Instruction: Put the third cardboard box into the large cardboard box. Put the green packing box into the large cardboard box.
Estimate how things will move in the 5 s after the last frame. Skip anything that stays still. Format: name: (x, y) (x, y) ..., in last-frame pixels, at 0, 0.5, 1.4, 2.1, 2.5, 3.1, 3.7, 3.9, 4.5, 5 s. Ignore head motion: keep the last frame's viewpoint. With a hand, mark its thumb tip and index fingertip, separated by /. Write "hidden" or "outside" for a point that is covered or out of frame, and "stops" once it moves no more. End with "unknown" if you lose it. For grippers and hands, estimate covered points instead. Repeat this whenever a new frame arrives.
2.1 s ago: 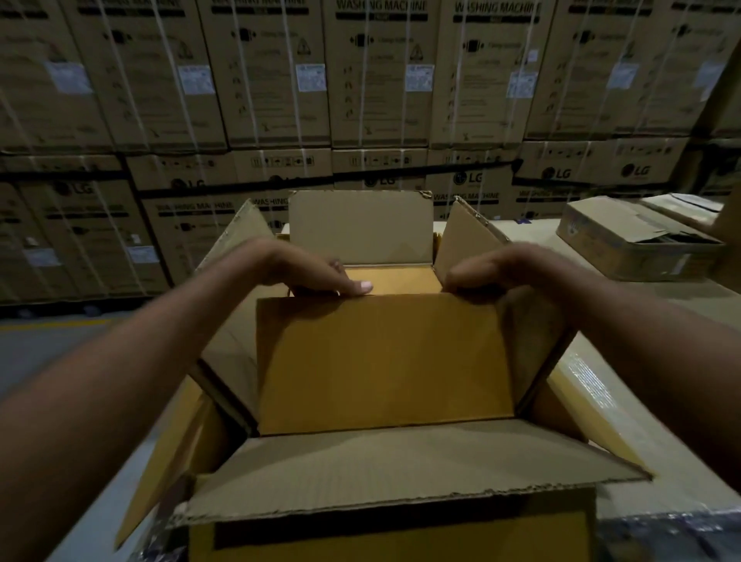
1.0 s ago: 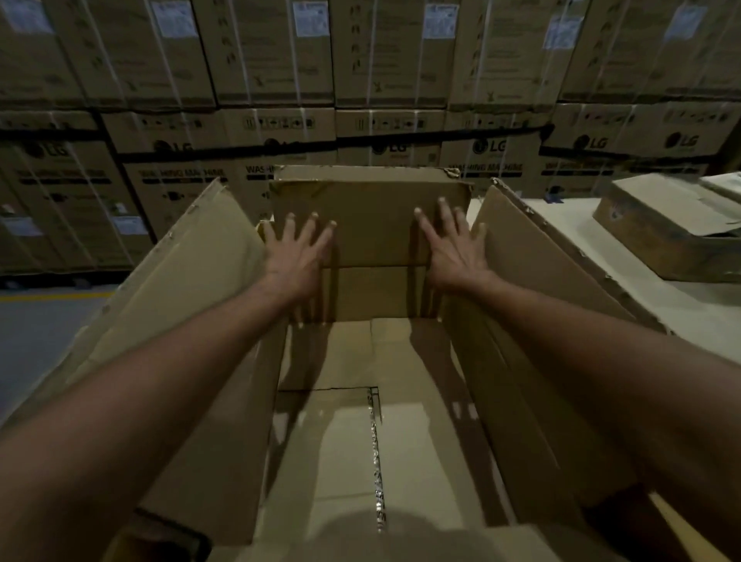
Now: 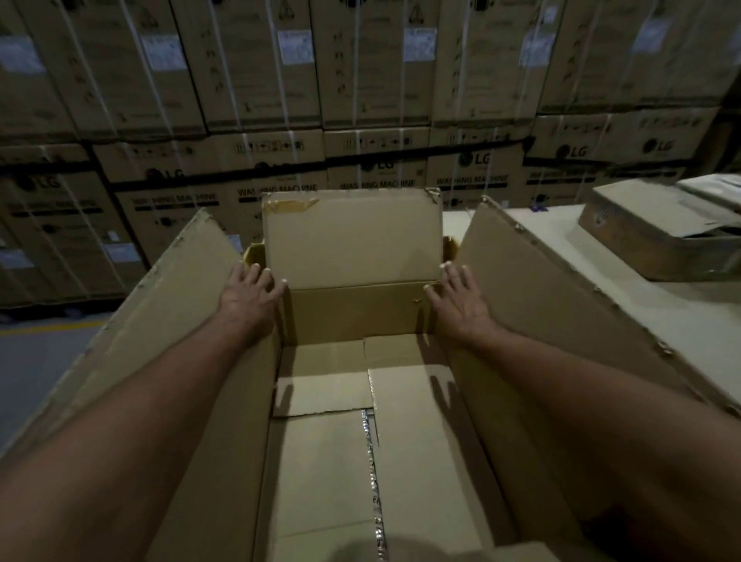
large brown cardboard box with yellow-faced flaps: (365, 388) (444, 484) stops
left hand: (277, 319)/(286, 275) (359, 367)/(345, 321) unknown
right hand: (437, 328)/(429, 281) (456, 392)/(446, 346) unknown

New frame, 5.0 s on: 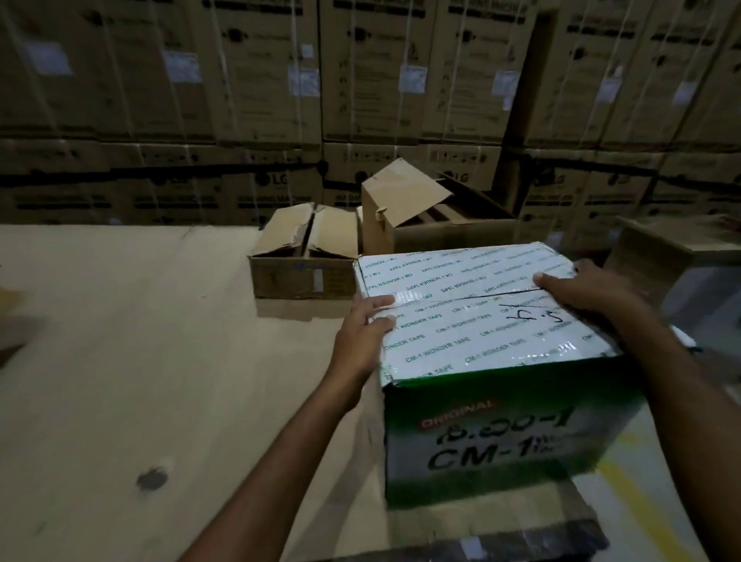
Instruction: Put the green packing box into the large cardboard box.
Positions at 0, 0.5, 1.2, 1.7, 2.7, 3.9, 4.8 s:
green and white tape carton: (498, 365) (306, 452) outside hidden outside outside outside
left hand: (387, 323)/(398, 307) (86, 432)/(93, 390) unknown
right hand: (528, 272)/(573, 273) (360, 346)/(399, 312) unknown

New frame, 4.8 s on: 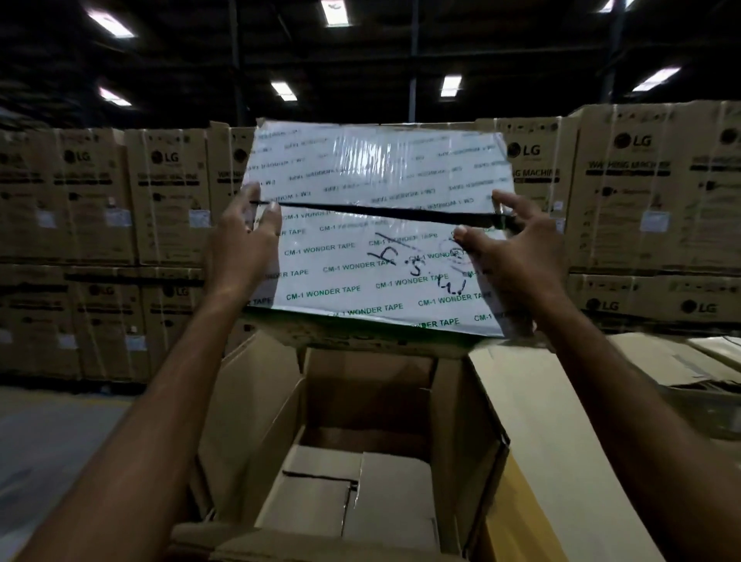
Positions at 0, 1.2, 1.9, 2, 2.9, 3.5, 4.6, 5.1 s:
green and white tape carton: (380, 238) (584, 424) (600, 439) (591, 438) (537, 418) stops
small brown cardboard box with torn flaps: (683, 382) (683, 382) (683, 382) (683, 382) (683, 382) (690, 384) (707, 385) outside
left hand: (275, 205)/(255, 179) (577, 356)/(555, 330) (596, 381)/(572, 363) (601, 383)/(573, 366) outside (725, 369)/(707, 373) (728, 378)/(695, 364) outside
right hand: (455, 226)/(492, 188) (726, 386)/outside (701, 415)/(698, 411) (675, 418)/(667, 408) outside outside outside outside

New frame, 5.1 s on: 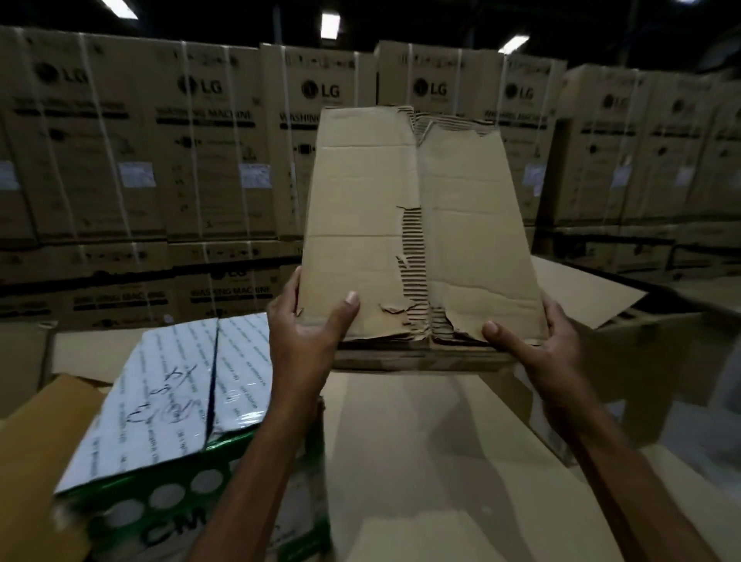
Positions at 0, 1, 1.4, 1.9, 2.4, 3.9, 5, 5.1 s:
large brown cardboard box with yellow-faced flaps: (23, 359) (23, 359) (23, 359) (23, 359) (23, 359) (23, 359) outside outside
right hand: (484, 330)/(519, 284) outside/(9, 385) unknown

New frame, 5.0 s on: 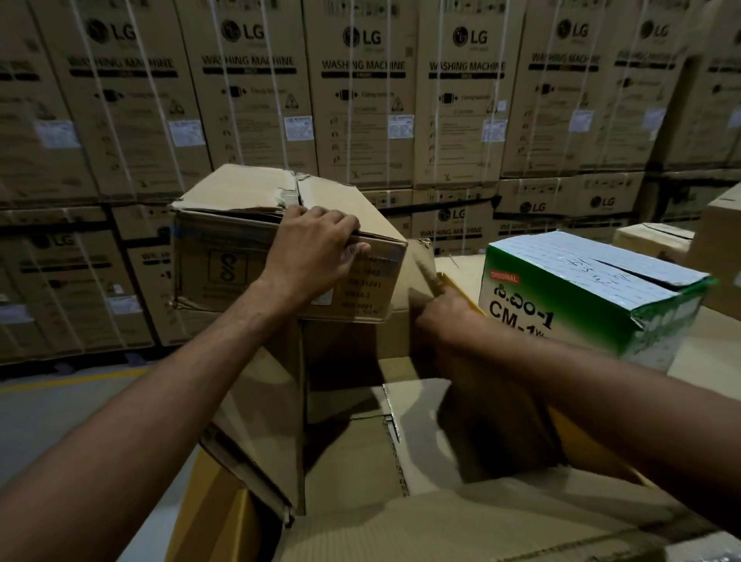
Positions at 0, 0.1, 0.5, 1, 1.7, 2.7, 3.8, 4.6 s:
large brown cardboard box with yellow-faced flaps: (388, 417) (386, 406) (469, 499) stops
small brown cardboard box with torn flaps: (289, 243) (293, 241) (296, 245) (289, 248) (318, 250) (421, 341) (413, 396) (417, 401)
left hand: (367, 248)/(351, 229) (370, 250)/(353, 231) (374, 255)/(357, 235) (362, 236)/(352, 221) (283, 184)/(269, 164) (369, 312)/(339, 296) (369, 433)/(368, 397) (408, 388)/(408, 380)
right hand: (436, 330)/(433, 316) (452, 309)/(451, 300) (402, 296)/(405, 299) (382, 265)/(369, 283) (391, 234)/(370, 246) (477, 277)/(470, 294) (452, 396)/(472, 394) (389, 334)/(379, 339)

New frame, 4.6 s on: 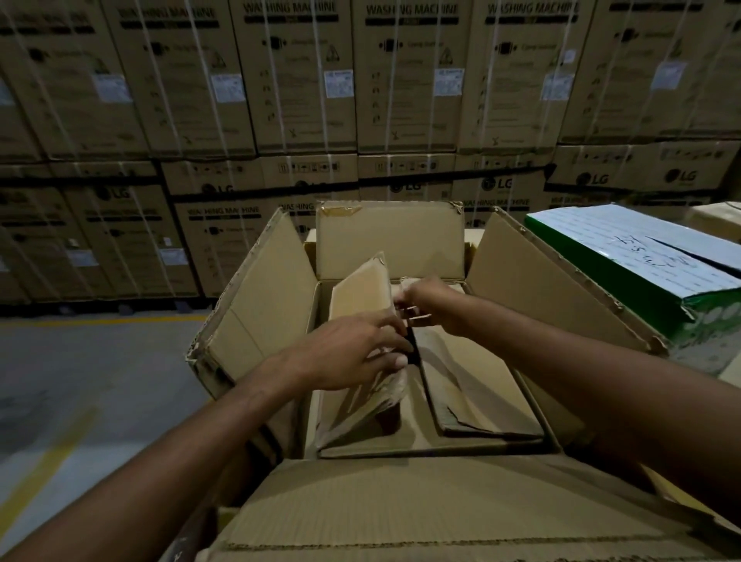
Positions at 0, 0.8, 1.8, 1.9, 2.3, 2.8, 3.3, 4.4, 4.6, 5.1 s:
small brown cardboard box with torn flaps: (417, 371) (403, 373) (417, 366) (414, 362) (416, 386) (406, 381) (399, 362) (410, 370) stops
left hand: (404, 357)/(408, 349) (393, 404)/(395, 389) (399, 360)/(384, 370) (400, 342)/(372, 357) (382, 467)/(370, 452) (371, 388)/(374, 351) (340, 287)/(345, 259) (326, 331)/(331, 292) (324, 344)/(321, 304) (301, 374)/(310, 345)
right hand: (398, 301)/(387, 306) (407, 346)/(407, 339) (441, 344)/(459, 366) (444, 327)/(464, 347) unknown

